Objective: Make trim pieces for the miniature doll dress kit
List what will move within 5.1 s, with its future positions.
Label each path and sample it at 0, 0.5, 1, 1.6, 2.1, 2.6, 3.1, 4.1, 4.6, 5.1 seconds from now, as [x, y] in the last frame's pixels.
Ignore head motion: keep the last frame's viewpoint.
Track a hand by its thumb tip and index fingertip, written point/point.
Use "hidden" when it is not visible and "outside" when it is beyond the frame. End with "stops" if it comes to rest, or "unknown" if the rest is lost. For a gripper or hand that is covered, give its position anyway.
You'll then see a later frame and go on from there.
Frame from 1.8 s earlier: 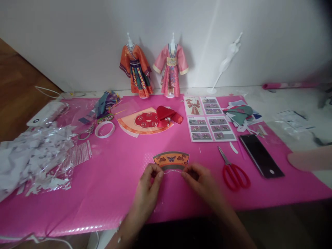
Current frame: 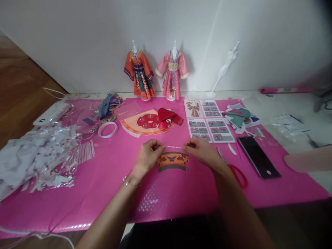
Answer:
white pearl bead strip: [174, 147] [171, 153] stops
left hand: [165, 147]/[163, 150] [162, 154]/[163, 157] [162, 154]/[163, 156] [162, 153]/[163, 156] [163, 153]/[163, 156] [163, 153]/[163, 156] [163, 153]/[162, 156] [162, 152]/[163, 155] [175, 166]/[177, 161] [184, 175]/[182, 159]

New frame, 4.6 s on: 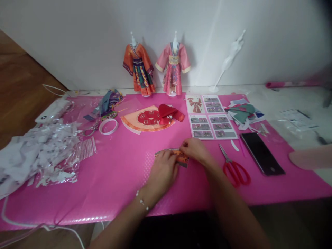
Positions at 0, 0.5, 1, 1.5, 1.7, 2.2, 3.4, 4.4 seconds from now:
left hand: [176, 163]/[178, 158] [185, 172]/[183, 156] [185, 175]/[183, 158] [185, 176]/[184, 159] [185, 176]/[184, 159] [185, 176]/[183, 159] [185, 176]/[183, 159] [181, 170]/[179, 154]
right hand: [183, 148]/[182, 151] [183, 144]/[181, 145] [172, 148]/[172, 147] [172, 148]/[172, 148] [172, 148]/[173, 148] [171, 148]/[172, 148] [173, 147]/[173, 148] [180, 149]/[179, 149]

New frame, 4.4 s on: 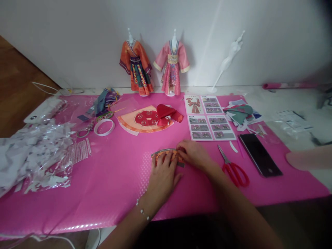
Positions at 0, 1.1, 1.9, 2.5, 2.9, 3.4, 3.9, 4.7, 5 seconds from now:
white pearl bead strip: [168, 149] [168, 150] [172, 151] [172, 151] [170, 155] [170, 155] [170, 154] [175, 154] [173, 156]
curved orange butterfly-print fabric piece: [168, 156] [168, 156] [173, 158] [172, 161] [173, 160] [173, 160] [173, 160] [175, 161] [175, 162]
left hand: [181, 173]/[178, 156] [179, 173]/[177, 157] [177, 153]/[173, 157] [179, 154]/[177, 153] [176, 149]/[175, 155] [173, 148]/[174, 154] [175, 148]/[175, 153] [177, 157]/[175, 152] [176, 151]/[175, 149]
right hand: [179, 150]/[178, 151] [181, 150]/[180, 151] [181, 146]/[180, 147] [177, 148]/[177, 149] [176, 149]/[177, 150] [176, 149]/[176, 151] [176, 147]/[176, 149] [178, 145]/[173, 146] [176, 150]/[175, 146]

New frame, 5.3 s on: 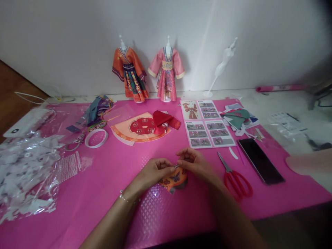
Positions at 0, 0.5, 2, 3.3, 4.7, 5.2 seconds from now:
white pearl bead strip: [175, 167] [172, 167] [170, 166] [171, 166] [171, 159] [171, 158]
curved orange butterfly-print fabric piece: [175, 178] [173, 176] [171, 173] [170, 173] [171, 168] [172, 167]
left hand: [177, 168]/[174, 171] [177, 172]/[174, 170] [173, 171]/[171, 171] [171, 168]/[167, 167] [163, 161]/[160, 165] [166, 165]/[169, 163]
right hand: [177, 162]/[177, 156] [177, 164]/[177, 160] [174, 169]/[175, 170] [174, 168]/[177, 172] [183, 159]/[181, 156] [184, 161]/[178, 159]

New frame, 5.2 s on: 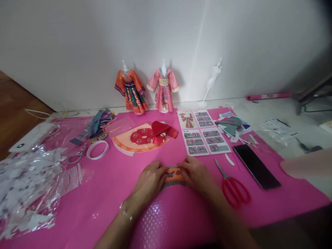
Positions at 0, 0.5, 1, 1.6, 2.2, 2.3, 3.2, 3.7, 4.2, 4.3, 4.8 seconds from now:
white pearl bead strip: [171, 167] [171, 166] [173, 170] [171, 181] [170, 180] [170, 181] [171, 178] [171, 179] [174, 174] stops
curved orange butterfly-print fabric piece: [171, 176] [171, 176] [175, 178] [173, 185] stops
left hand: [165, 174]/[169, 172] [168, 168]/[171, 168] [175, 174]/[175, 175] [175, 176]/[175, 176] [175, 174]/[173, 179] [174, 174]/[173, 180] [173, 172]/[173, 178] [173, 172]/[173, 178] [177, 179]/[175, 176] stops
right hand: [183, 169]/[177, 168] [183, 166]/[183, 168] [179, 169]/[177, 169] [176, 173]/[176, 173] [174, 174]/[176, 176] [174, 174]/[176, 176] [175, 173]/[176, 175] [175, 173]/[177, 175] [176, 173]/[178, 172] [178, 171]/[176, 168] [174, 171]/[177, 177]

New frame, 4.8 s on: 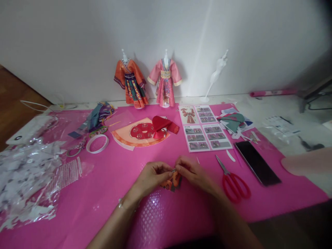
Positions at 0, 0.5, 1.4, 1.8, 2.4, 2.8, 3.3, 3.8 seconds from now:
white pearl bead strip: [174, 170] [172, 171] [173, 168] [171, 163] [167, 159] stops
curved orange butterfly-print fabric piece: [173, 181] [173, 181] [173, 177] [172, 173] [166, 168] stops
left hand: [176, 174]/[175, 173] [177, 173]/[172, 177] [174, 171]/[171, 175] [170, 165]/[165, 168] [157, 161]/[157, 160] [168, 173]/[171, 164] [169, 179]/[171, 164] [162, 166]/[165, 167]
right hand: [175, 166]/[178, 172] [173, 170]/[177, 174] [175, 168]/[178, 172] [178, 163]/[179, 165] [183, 160]/[180, 155] [178, 168]/[172, 164] [177, 167]/[172, 161] [179, 166]/[172, 160]

